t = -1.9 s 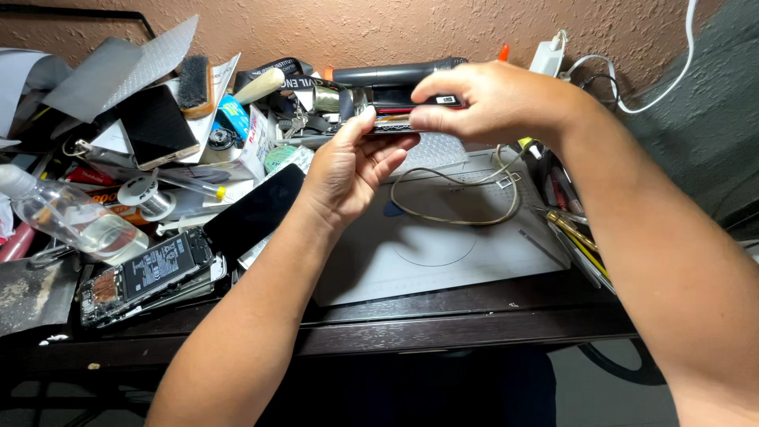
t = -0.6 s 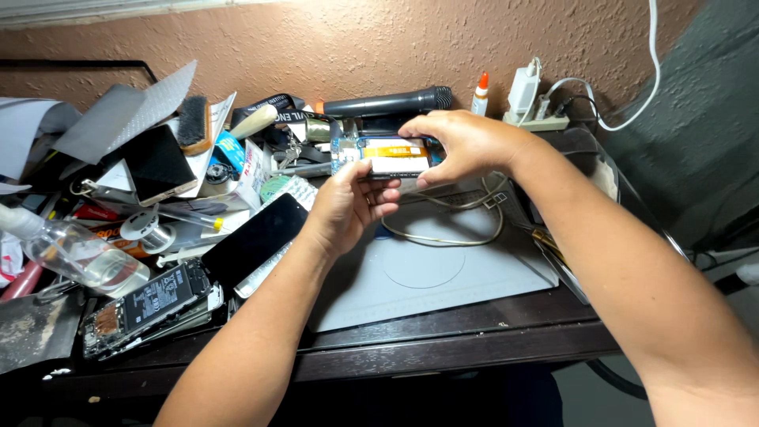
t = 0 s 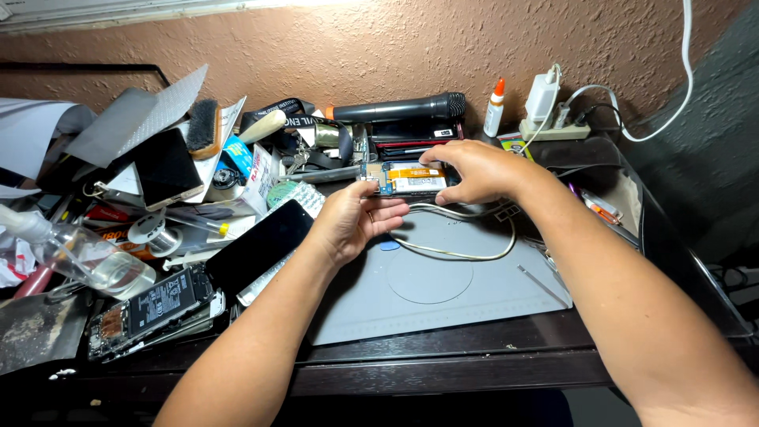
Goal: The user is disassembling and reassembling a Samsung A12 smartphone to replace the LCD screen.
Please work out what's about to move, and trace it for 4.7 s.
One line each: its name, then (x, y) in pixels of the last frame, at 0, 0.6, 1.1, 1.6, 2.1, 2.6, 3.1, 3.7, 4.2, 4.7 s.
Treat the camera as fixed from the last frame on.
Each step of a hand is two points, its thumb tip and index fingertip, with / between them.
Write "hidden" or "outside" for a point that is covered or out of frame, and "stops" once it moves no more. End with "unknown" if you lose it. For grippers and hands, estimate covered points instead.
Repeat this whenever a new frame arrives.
left hand: (375, 182)/(386, 191) (370, 192)/(385, 196) (376, 191)/(385, 194) (379, 184)/(362, 188) (370, 203)/(357, 174) (373, 211)/(376, 197) (373, 209)/(378, 203) (349, 160)/(349, 150) (198, 335)/(200, 322) (145, 386)/(147, 372)
right hand: (434, 201)/(420, 161) (435, 198)/(416, 170) (432, 190)/(426, 179) (429, 188)/(425, 176) (424, 188)/(423, 178) (422, 184)/(419, 169) (539, 226)/(524, 210) (587, 304)/(576, 290) (587, 301)/(587, 296) (553, 297)/(552, 285)

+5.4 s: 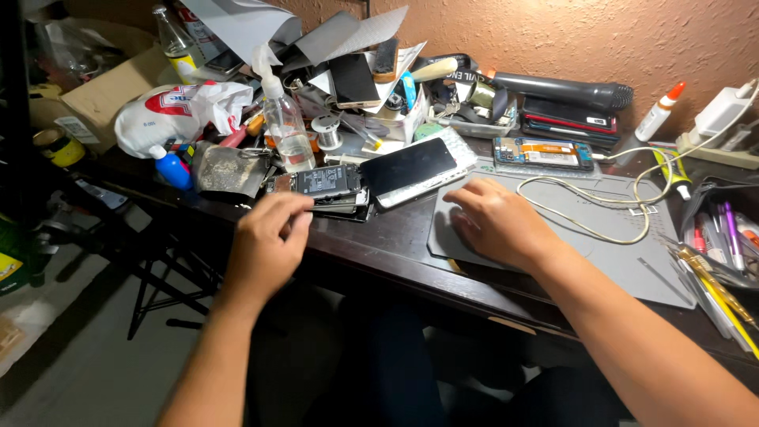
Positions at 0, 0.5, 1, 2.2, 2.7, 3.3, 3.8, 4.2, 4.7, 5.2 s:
black phone frame with copper shielding: (314, 183) (310, 180) (309, 185) (312, 165) (320, 172) (321, 179) (320, 178) (319, 178) (310, 176) (299, 151)
black phone battery: (323, 181) (321, 179) (324, 182) (326, 160) (332, 171) (330, 178) (330, 178) (329, 178) (320, 175) hidden
left hand: (307, 211)/(313, 201) (313, 204)/(318, 166) (319, 204)/(328, 166) (331, 185)/(326, 141) (328, 196)/(335, 147) (323, 205)/(336, 146) (320, 205)/(334, 141) (320, 205)/(333, 139) (314, 202)/(321, 141) (285, 136)/(316, 154)
right hand: (457, 220)/(449, 203) (453, 236)/(444, 218) (442, 240)/(437, 232) stops

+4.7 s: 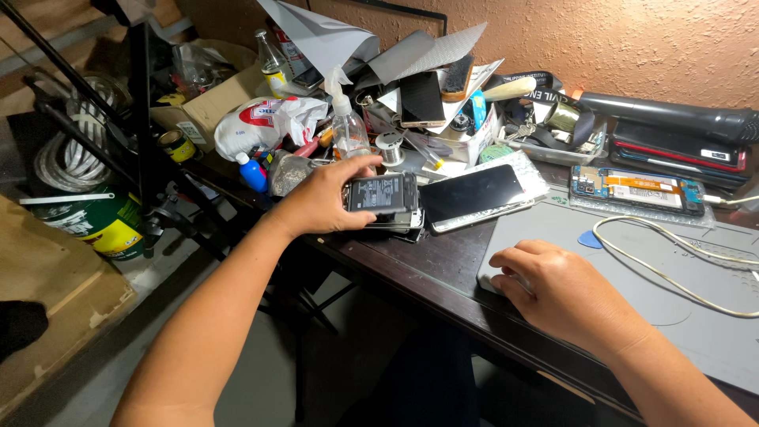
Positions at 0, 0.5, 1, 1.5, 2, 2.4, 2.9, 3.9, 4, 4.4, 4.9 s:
black phone frame with copper shielding: (368, 193) (360, 169) (362, 170) (360, 168) (373, 196) (369, 173) (400, 178) (455, 163) (462, 170) (465, 174) (468, 177)
black phone battery: (378, 193) hidden hidden hidden (383, 196) hidden hidden (416, 172) stops
left hand: (368, 219)/(382, 160) (347, 155)/(376, 172) (351, 150)/(381, 168) (350, 148)/(380, 169) (375, 223)/(391, 172) (381, 192)/(391, 158) (382, 162)/(420, 167) (398, 160)/(430, 150) (397, 162)/(427, 155) stops
right hand: (499, 281)/(496, 273) (497, 281)/(496, 271) (499, 280)/(496, 273) (498, 281)/(497, 275) (498, 281)/(498, 275) (497, 282)/(495, 275) (491, 277)/(488, 270) (461, 212)/(454, 183) (469, 207)/(458, 184) (473, 210)/(461, 188) (490, 197)/(466, 187)

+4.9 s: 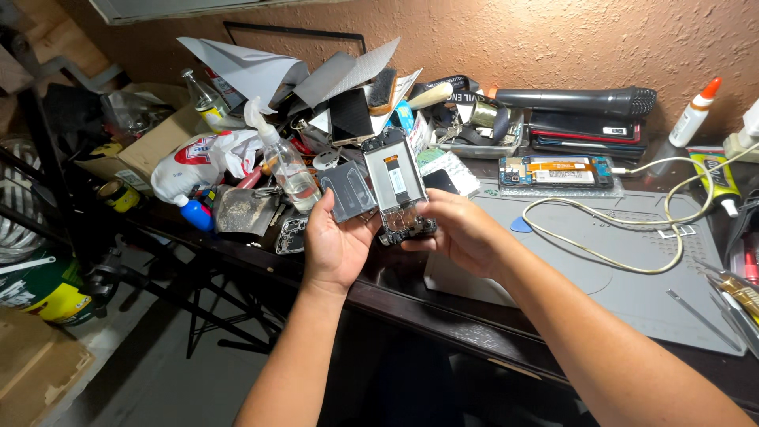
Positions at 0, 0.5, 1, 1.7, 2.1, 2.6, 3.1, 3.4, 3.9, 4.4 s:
black phone frame with copper shielding: (397, 187) (395, 186) (408, 188) (413, 188) (411, 190) (401, 185) (419, 173) (423, 178) stops
black phone battery: (349, 191) (344, 190) (291, 201) (323, 231) stops
left hand: (329, 184)/(354, 172) (338, 183)/(354, 175) (279, 191)/(296, 190) (323, 248)/(331, 197) (325, 252)/(332, 206) (404, 200)/(407, 196) (418, 179)/(424, 178) (421, 183)/(424, 185) (420, 183)/(423, 184) (423, 189)/(429, 189)
right hand: (419, 202)/(399, 196) (414, 207)/(401, 199) (424, 205)/(414, 196) (431, 204)/(420, 197) (430, 205)/(420, 198) (429, 201)/(417, 187) (432, 193)/(434, 170) (431, 197)/(430, 194) (433, 185)/(433, 190) (440, 175)/(441, 179)

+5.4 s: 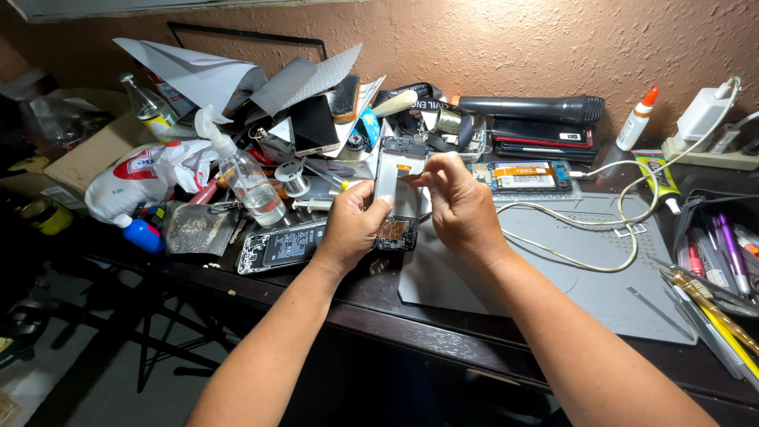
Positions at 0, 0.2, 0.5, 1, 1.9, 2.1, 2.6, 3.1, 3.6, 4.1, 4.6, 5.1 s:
black phone frame with copper shielding: (398, 195) (399, 194) (400, 195) (402, 198) (391, 194) (389, 192) (384, 194) (393, 181) (367, 216) (360, 254) (390, 226) (359, 192)
left hand: (393, 201)/(398, 201) (394, 200)/(401, 201) (394, 199)/(399, 200) (396, 202)/(405, 198) (385, 195)/(392, 183) (381, 189)/(389, 179) (384, 181)/(385, 182) (396, 192)/(387, 178) (357, 216)/(359, 206) (288, 219)/(341, 242) (373, 204)/(419, 229) (335, 183)/(368, 172)
right hand: (425, 174)/(425, 176) (434, 170)/(432, 173) (438, 168)/(433, 173) (428, 173)/(425, 177) (400, 207)/(399, 210) (396, 216)/(391, 215) (397, 200)/(390, 184) (394, 204)/(391, 196) (391, 219)/(389, 214) (380, 240)/(378, 216) (400, 195)/(412, 147) (395, 221)/(358, 218)

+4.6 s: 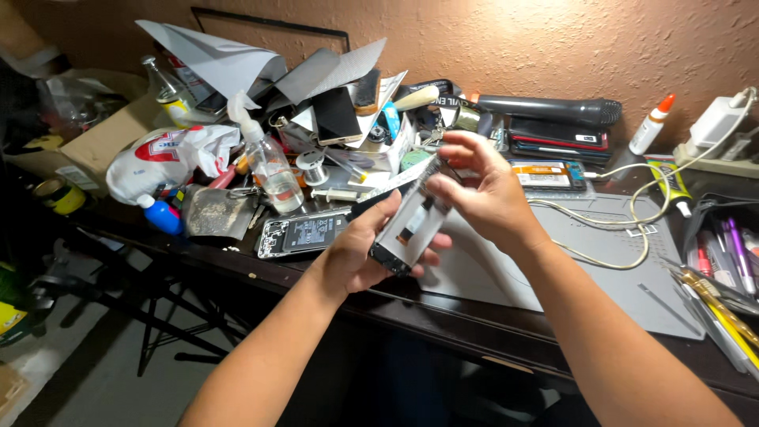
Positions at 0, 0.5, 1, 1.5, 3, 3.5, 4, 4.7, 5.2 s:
black phone frame with copper shielding: (415, 216) (383, 182) (395, 191) (394, 196) (235, 208) (235, 211) (231, 212) (237, 215) (275, 203)
black phone battery: (314, 232) (314, 232) (314, 232) (314, 232) (304, 234) (298, 228) (310, 220) (317, 200) (335, 169)
left hand: (400, 193)/(443, 220) (360, 172)/(392, 163) (374, 177)/(405, 172) (373, 185)/(405, 177) (203, 203)/(248, 189) (202, 209)/(246, 194) (196, 212)/(240, 194) (200, 210)/(247, 193) (242, 202)/(287, 180)
right hand: (426, 187)/(440, 140) (419, 211)/(385, 207) (430, 218)/(399, 185) (426, 227)/(392, 182) (307, 237)/(306, 224) (313, 236)/(305, 216) (328, 221)/(324, 209) (328, 202)/(332, 197) (346, 163)/(330, 154)

